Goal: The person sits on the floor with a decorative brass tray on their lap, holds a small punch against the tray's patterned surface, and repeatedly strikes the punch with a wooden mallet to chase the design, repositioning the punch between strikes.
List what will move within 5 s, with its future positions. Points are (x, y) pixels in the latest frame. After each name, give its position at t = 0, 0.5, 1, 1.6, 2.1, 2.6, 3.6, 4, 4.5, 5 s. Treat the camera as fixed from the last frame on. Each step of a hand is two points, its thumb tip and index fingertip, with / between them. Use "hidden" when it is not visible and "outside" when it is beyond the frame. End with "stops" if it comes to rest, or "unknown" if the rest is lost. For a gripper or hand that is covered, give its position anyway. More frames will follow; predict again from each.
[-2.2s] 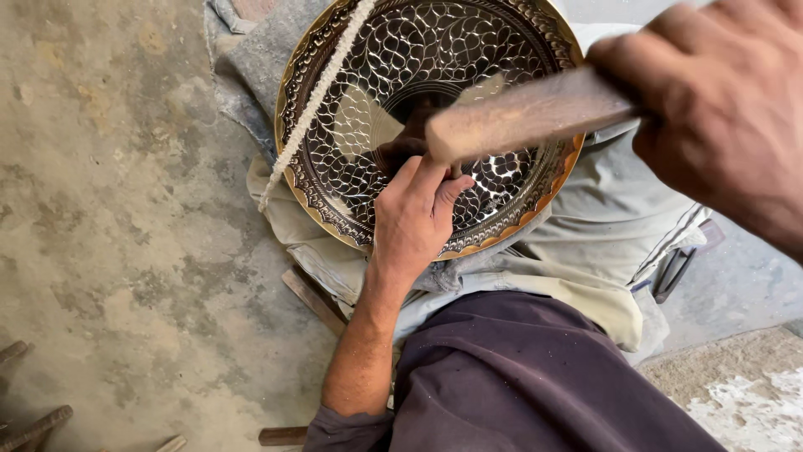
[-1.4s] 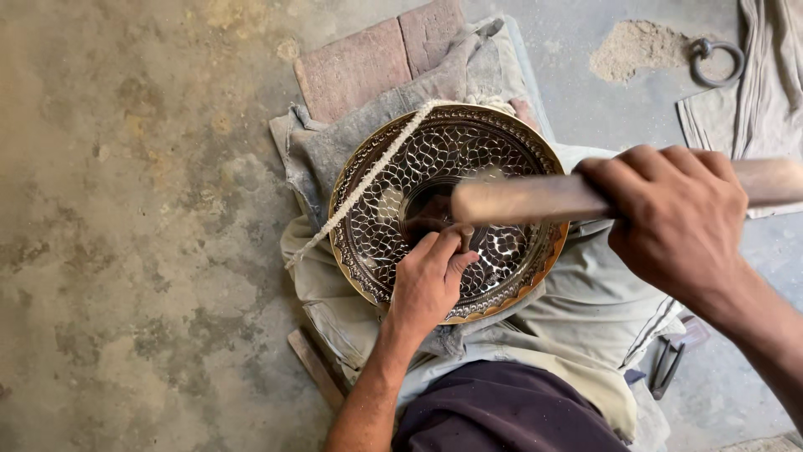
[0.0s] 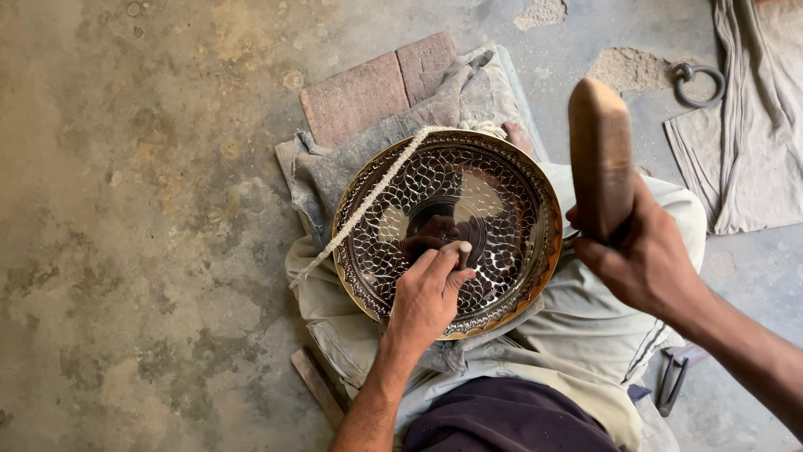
wooden mallet stick: (602, 169) (617, 235) (615, 196) (576, 145) (556, 192) (583, 218) (556, 203) (575, 202) (619, 254) (684, 257)
small metal punch: (463, 255) (462, 261) (447, 262) (450, 263) (452, 265) (454, 266) (456, 268) (456, 268) (457, 273) (296, 353)
left hand: (472, 271)/(465, 246) (471, 274)/(464, 253) (465, 273)/(451, 257) (466, 273)/(454, 253) (466, 277)/(453, 255) (469, 277)/(456, 259) (469, 281)/(458, 263) (468, 280)/(458, 256) (468, 282)/(461, 259) (326, 346)/(305, 343)
right hand: (589, 237)/(582, 191) (612, 234)/(585, 204) (593, 205)/(570, 175) (580, 219)/(565, 170) (590, 225)/(567, 184) (593, 231)/(567, 196) (596, 230)/(573, 193) (593, 244)/(582, 207) (602, 249)/(588, 223) (648, 287)/(675, 267)

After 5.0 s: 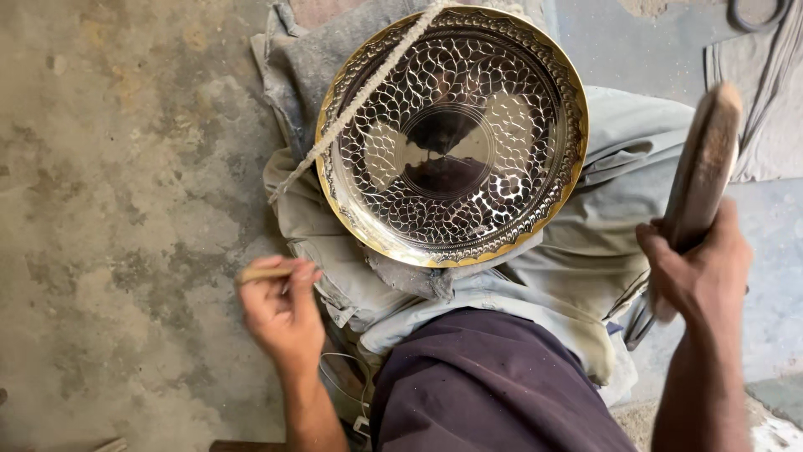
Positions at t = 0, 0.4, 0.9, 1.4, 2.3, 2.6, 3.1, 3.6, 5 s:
wooden mallet stick: (693, 201) (671, 226) (672, 227) (719, 189) (625, 134) (611, 110) (622, 157) (634, 146) (633, 78)
small metal punch: (276, 271) (305, 277) (366, 231) (461, 174) (473, 191) (472, 182) (470, 192) (459, 187) (468, 189)
left hand: (308, 266)/(286, 262) (331, 276)/(308, 266) (390, 234)/(374, 220) (479, 191)/(466, 167) (490, 197)/(479, 171) (489, 196)/(478, 176) (488, 198)/(475, 179) (478, 194)/(465, 182) (485, 203)/(470, 189)
right hand: (647, 229)/(680, 211) (631, 230)/(647, 227) (631, 225)/(644, 224) (661, 227)/(701, 191) (670, 147)/(616, 95) (670, 163)/(626, 106) (667, 180)/(631, 119) (702, 165)/(670, 105) (616, 113)/(582, 60)

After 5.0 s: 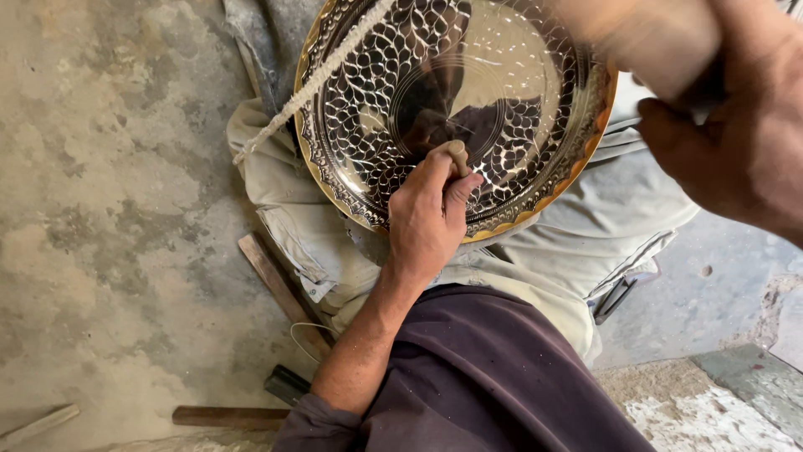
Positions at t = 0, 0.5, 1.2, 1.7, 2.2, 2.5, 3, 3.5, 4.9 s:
wooden mallet stick: (665, 44) (648, 41) (631, 106) (686, 39) (691, 39) (604, 98) (669, 43) (631, 71) (616, 138)
right hand: (636, 85)/(613, 16) (655, 109)/(619, 54) (660, 120)/(628, 62) (653, 109)/(625, 48) (645, 104)/(625, 74) (666, 108)/(617, 52) (642, 106)/(619, 56) (648, 137)/(621, 73) (660, 169)/(633, 125)

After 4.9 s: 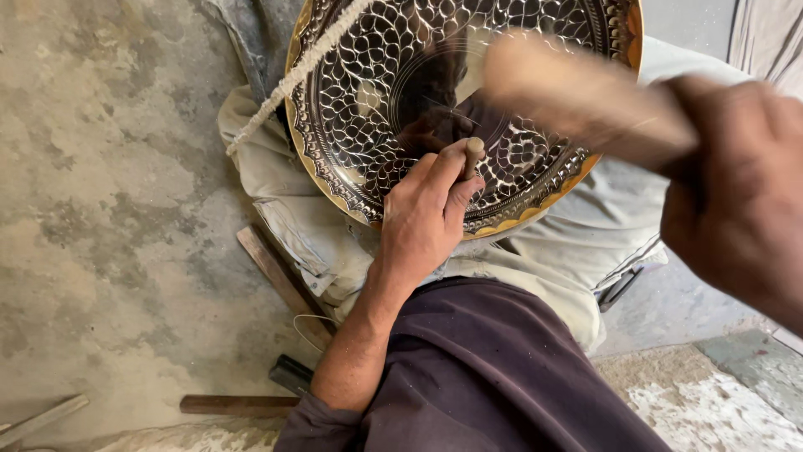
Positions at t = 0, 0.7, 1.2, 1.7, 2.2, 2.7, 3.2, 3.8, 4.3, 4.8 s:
wooden mallet stick: (634, 123) (614, 100) (632, 71) (627, 103) (626, 77) (624, 96) (722, 58) (622, 118) (618, 100) (619, 135)
small metal punch: (472, 157) (462, 164) (469, 161) (471, 160) (471, 160) (471, 161) (468, 160) (462, 166) (459, 166) (457, 171)
left hand: (481, 178)/(474, 147) (479, 183)/(464, 162) (483, 181)/(469, 161) (484, 181)/(473, 155) (482, 180)/(472, 145) (480, 180)/(474, 145) (479, 179)/(474, 145) (475, 179)/(467, 151) (473, 181)/(462, 161) (473, 178)/(460, 162)
right hand: (680, 157)/(653, 110) (677, 103)/(650, 49) (703, 128)/(665, 56) (684, 128)/(668, 63) (686, 121)/(641, 70) (668, 132)/(649, 99) (674, 128)/(641, 100) (680, 141)/(645, 63) (687, 166)/(647, 87) (685, 154)/(645, 77)

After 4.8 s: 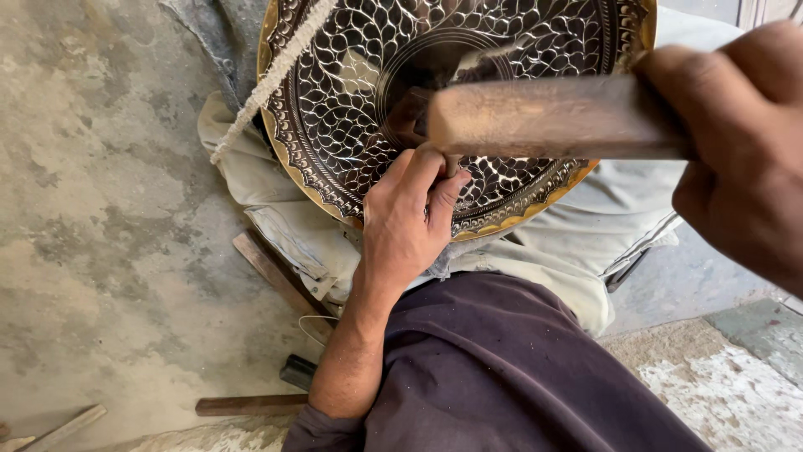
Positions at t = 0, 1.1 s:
wooden mallet stick: (621, 118) (713, 145)
left hand: (469, 171)/(455, 154) (462, 176)/(421, 147)
right hand: (692, 134)/(648, 55) (670, 183)/(685, 159)

